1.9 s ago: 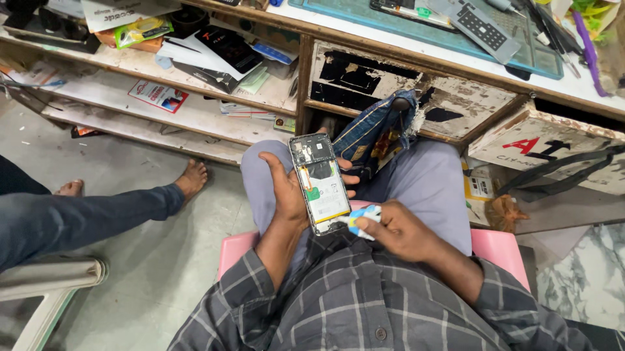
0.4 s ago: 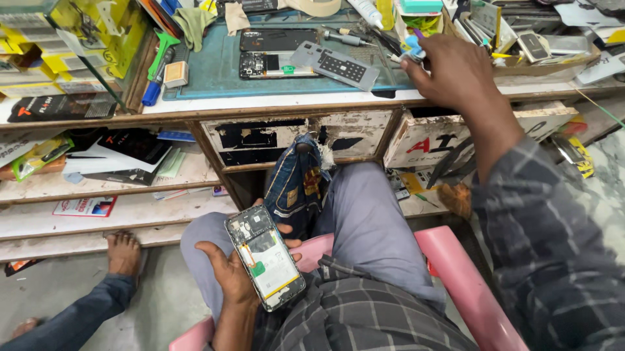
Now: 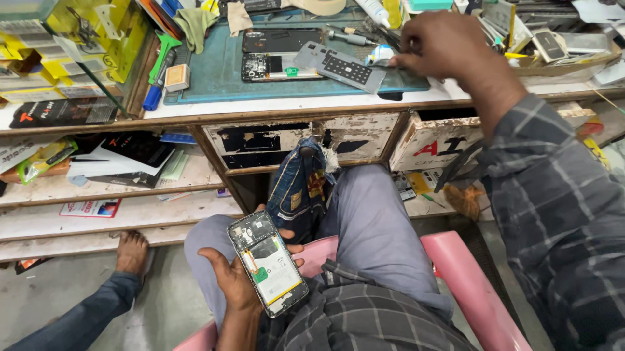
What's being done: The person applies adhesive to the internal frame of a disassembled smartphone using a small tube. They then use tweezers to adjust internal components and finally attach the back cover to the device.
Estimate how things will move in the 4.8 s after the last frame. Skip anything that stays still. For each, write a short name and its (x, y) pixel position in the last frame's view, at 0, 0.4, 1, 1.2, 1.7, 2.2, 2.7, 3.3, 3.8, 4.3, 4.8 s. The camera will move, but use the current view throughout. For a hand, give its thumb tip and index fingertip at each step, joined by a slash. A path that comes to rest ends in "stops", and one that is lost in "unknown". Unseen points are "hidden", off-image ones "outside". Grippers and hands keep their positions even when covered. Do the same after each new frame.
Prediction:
opened smartphone body: (267, 263) (270, 266) (271, 265) (271, 265) (268, 267) (273, 262) (267, 244) (283, 239) (311, 244) (261, 231) (278, 251)
silver metal tweezers: hidden hidden hidden hidden hidden outside outside outside outside (184, 181) (307, 229)
left hand: (197, 255)/(260, 209) (200, 254)/(263, 212) (201, 252)/(262, 211) (203, 251)/(263, 212) (201, 255)/(262, 213) (206, 249)/(267, 213) (208, 232)/(257, 197) (182, 250)/(223, 235) (196, 239)/(242, 228) (194, 227)/(262, 191) (210, 246)/(270, 201)
right hand: (397, 62)/(409, 46) (431, 41)/(436, 31) (438, 79)/(434, 65) (435, 73)/(431, 61) (427, 63)/(425, 52) (432, 68)/(438, 61) (293, 79)/(301, 66) (43, 179)/(44, 171) (55, 185)/(49, 180) (197, 188)/(200, 168) (311, 238)/(308, 227)

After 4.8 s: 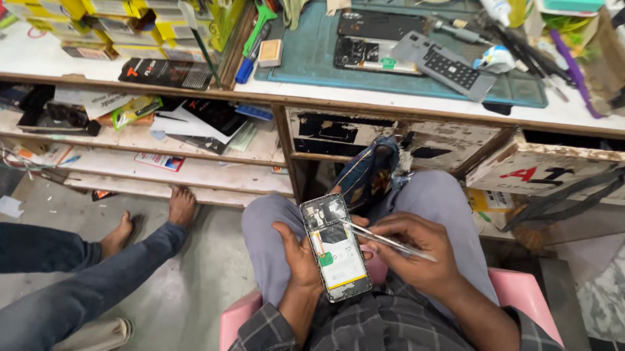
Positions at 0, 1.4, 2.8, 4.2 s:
opened smartphone body: (336, 247) (341, 247) (326, 237) (325, 236)
silver metal tweezers: (388, 241) (372, 243) (367, 272) (406, 252)
left hand: (270, 227)/(335, 193) (283, 222)/(345, 201) (265, 219)/(326, 186) (262, 219)/(323, 182)
right hand: (377, 245)/(376, 233) (362, 247)/(363, 231) (355, 278)/(353, 263) (392, 244)/(391, 243)

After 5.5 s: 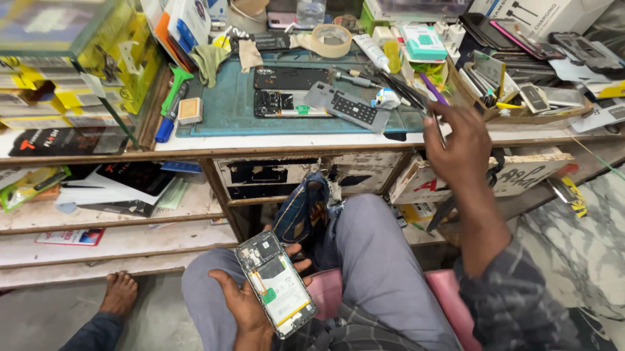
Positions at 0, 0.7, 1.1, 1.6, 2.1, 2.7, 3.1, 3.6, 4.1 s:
silver metal tweezers: (436, 127) (419, 93) (435, 110) stops
phone back cover, pearly outside and grey inside: (348, 106) (348, 106) (343, 104) (347, 134) (286, 257) (269, 266) (263, 271) stops
left hand: (207, 276)/(266, 232) (210, 273)/(272, 232) (209, 274)/(269, 231) (213, 272)/(259, 229) (212, 272)/(256, 234) (216, 278)/(254, 244) (216, 281)/(256, 239) stops
right hand: (429, 119)/(430, 106) (400, 95)/(404, 82) (347, 118)/(354, 106) (369, 135)/(370, 115) (298, 288)/(290, 227) (277, 297)/(281, 242) (270, 304)/(276, 247) (268, 304)/(276, 249) (268, 304)/(276, 252)

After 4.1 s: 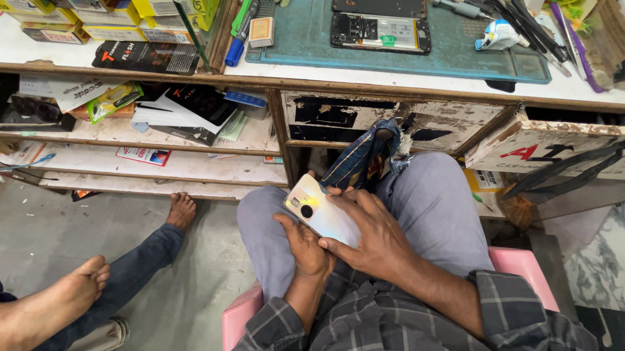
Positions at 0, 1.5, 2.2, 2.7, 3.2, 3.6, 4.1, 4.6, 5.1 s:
opened smartphone body: (322, 218) (308, 216) (308, 217) (309, 219) (309, 214) (330, 207) (330, 209) (329, 208) (330, 203)
phone back cover, pearly outside and grey inside: (323, 214) (308, 213) (308, 215) (309, 216) (309, 211) (330, 207) (330, 211) (329, 207) (329, 202)
left hand: (271, 216)/(311, 175) (284, 199)/(296, 177) (284, 199)/(299, 180) (284, 199)/(299, 179) (288, 197)/(297, 164) (297, 191)/(294, 170) (292, 196)/(297, 190) (289, 192)/(293, 182) (298, 191)/(300, 183)
right hand: (322, 245)/(334, 195) (343, 250)/(328, 224) (344, 258)/(326, 235) (348, 245)/(331, 231) (344, 234)/(334, 224) (357, 227)/(354, 217) (355, 225)/(354, 214) stops

